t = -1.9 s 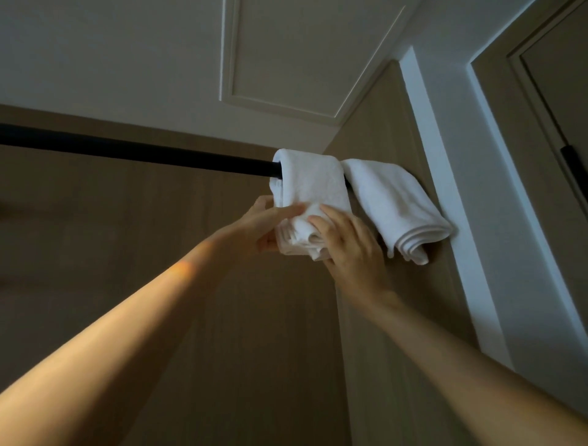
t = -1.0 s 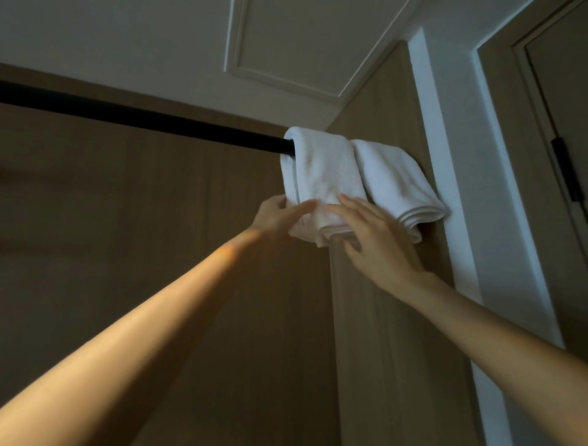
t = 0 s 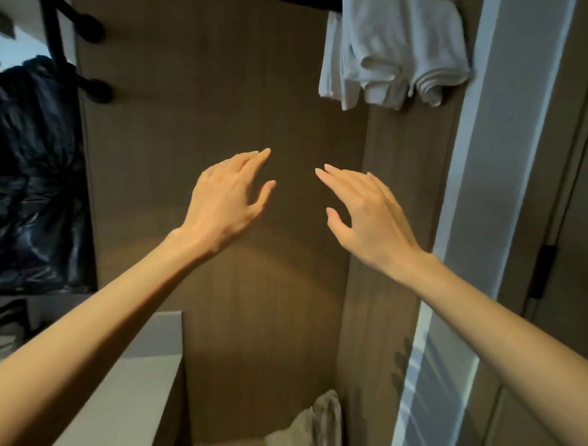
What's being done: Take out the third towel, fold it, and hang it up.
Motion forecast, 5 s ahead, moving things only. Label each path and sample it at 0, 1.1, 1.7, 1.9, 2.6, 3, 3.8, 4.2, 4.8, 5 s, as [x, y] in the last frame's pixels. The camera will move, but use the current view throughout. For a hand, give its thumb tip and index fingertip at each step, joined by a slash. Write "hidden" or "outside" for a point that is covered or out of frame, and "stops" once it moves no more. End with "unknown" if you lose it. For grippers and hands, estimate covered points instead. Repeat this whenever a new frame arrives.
white hand towel: hidden outside outside outside outside outside outside outside [275, 393] outside
left hand: [273, 180]/[265, 146] outside outside outside outside outside outside outside [189, 370]/[190, 376] [191, 432]/[190, 444]
right hand: [328, 210]/[319, 170] outside outside outside outside outside outside [250, 445]/outside [312, 321]/[313, 320] [301, 399]/[300, 404]

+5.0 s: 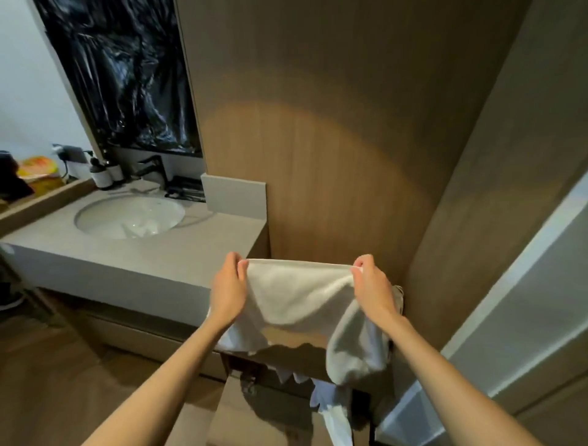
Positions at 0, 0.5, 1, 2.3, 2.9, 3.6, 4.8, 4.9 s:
white hand towel: [301, 303] [245, 330] [105, 295] [150, 229] [169, 244] [165, 244] [82, 200] [82, 201]
left hand: [253, 262]/[252, 270] [220, 253]/[215, 258] [134, 229]/[133, 226] [150, 198]/[152, 199] [177, 244]/[190, 241] [172, 247]/[186, 243] [141, 197]/[147, 205] [140, 198]/[147, 203]
right hand: [355, 269]/[353, 273] [264, 281]/[274, 262] [168, 221]/[181, 238] [199, 205]/[204, 201] [221, 247]/[230, 252] [220, 240]/[222, 241] [131, 202]/[144, 203] [140, 203]/[147, 202]

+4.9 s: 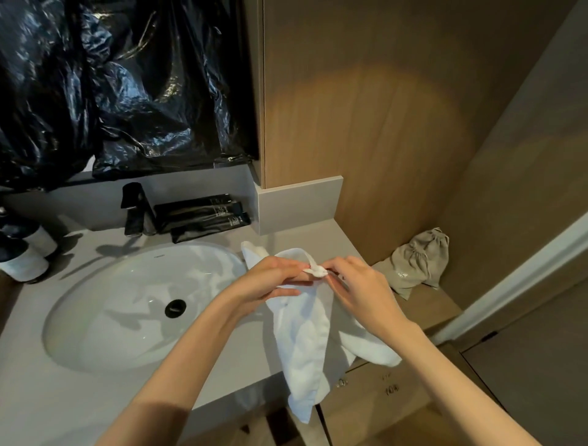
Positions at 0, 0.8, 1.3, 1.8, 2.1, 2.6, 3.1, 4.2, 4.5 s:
white hand towel: [305, 329] [458, 344] [514, 412] outside outside outside [325, 345] [307, 288] [306, 283]
left hand: [308, 267]/[318, 270] [332, 343]/[317, 325] [352, 363]/[364, 353] outside [305, 442]/outside [254, 411]/[237, 416] [226, 288]/[223, 274] [242, 243]/[236, 235] [284, 246]/[277, 234]
right hand: [324, 275]/[320, 268] [544, 280]/[528, 266] outside outside/[584, 312] [583, 346]/[564, 335] [489, 337]/[480, 335] [423, 262]/[419, 259] [337, 230]/[334, 217] [298, 244]/[292, 235]

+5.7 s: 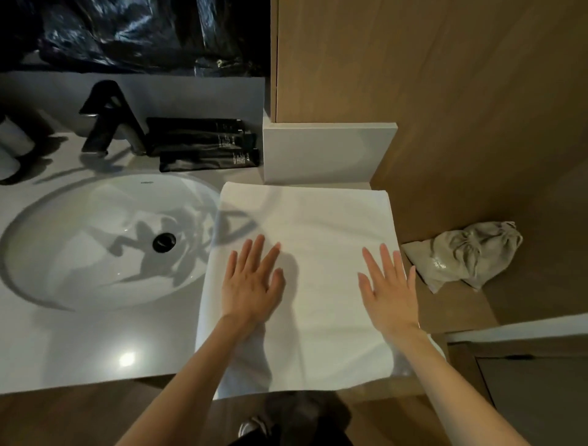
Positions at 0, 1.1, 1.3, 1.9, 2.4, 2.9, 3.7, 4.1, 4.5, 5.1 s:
white hand towel: [311, 290] [305, 295] [305, 297] [300, 301] [295, 295] [304, 301] [312, 299] [307, 276] [306, 240] [309, 278]
left hand: [277, 268]/[276, 242] [246, 358]/[247, 319] [240, 401]/[241, 328] [212, 329]/[202, 304] [206, 300]/[196, 316] [245, 233]/[240, 233] [240, 230]/[230, 231] [225, 178]/[225, 177] [193, 153]/[210, 151] [188, 269]/[209, 266]
right hand: [364, 274]/[367, 249] [349, 352]/[337, 319] [320, 373]/[318, 333] [310, 322]/[287, 298] [256, 243]/[240, 228] [324, 250]/[329, 228] [374, 227]/[367, 220] [383, 179]/[380, 178] [394, 167]/[391, 166] [414, 262]/[407, 258]

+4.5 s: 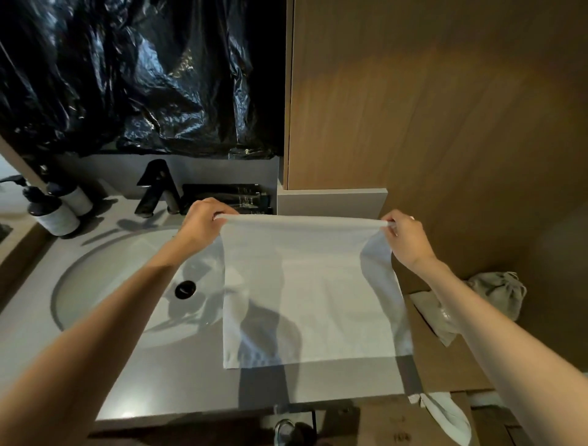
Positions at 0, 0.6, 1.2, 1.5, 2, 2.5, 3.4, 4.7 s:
white hand towel: [312, 287] [314, 321] [312, 321] [313, 321] [314, 318] stops
left hand: [222, 215]/[234, 214] [212, 311]/[230, 309] [223, 378]/[238, 350] [230, 325]/[215, 313] [227, 325]/[224, 326] [240, 309]/[229, 291] [303, 307]/[295, 282] [274, 306]/[254, 278]
right hand: [385, 225]/[383, 224] [407, 308]/[401, 304] [408, 342]/[396, 338] [399, 326]/[414, 314] [407, 325]/[405, 314] [397, 334]/[388, 309] [342, 297]/[351, 274] [332, 299]/[331, 276]

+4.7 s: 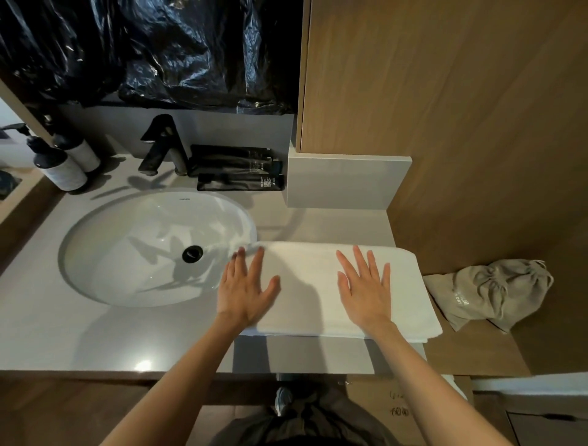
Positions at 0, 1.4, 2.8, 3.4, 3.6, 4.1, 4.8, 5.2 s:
white hand towel: [323, 290] [313, 326] [305, 328] [294, 344] [276, 353] [263, 350] [290, 294] [301, 295]
left hand: [279, 275]/[260, 246] [247, 321]/[232, 290] [219, 344]/[210, 312] [200, 333]/[207, 302] [178, 342]/[191, 326] [161, 328]/[172, 312] [180, 256]/[183, 253] [204, 263]/[204, 260]
right hand: [340, 273]/[341, 249] [361, 311]/[377, 282] [396, 329]/[402, 308] [387, 361]/[388, 319] [383, 364]/[382, 343] [378, 357]/[377, 331] [408, 282]/[417, 277] [404, 280]/[412, 274]

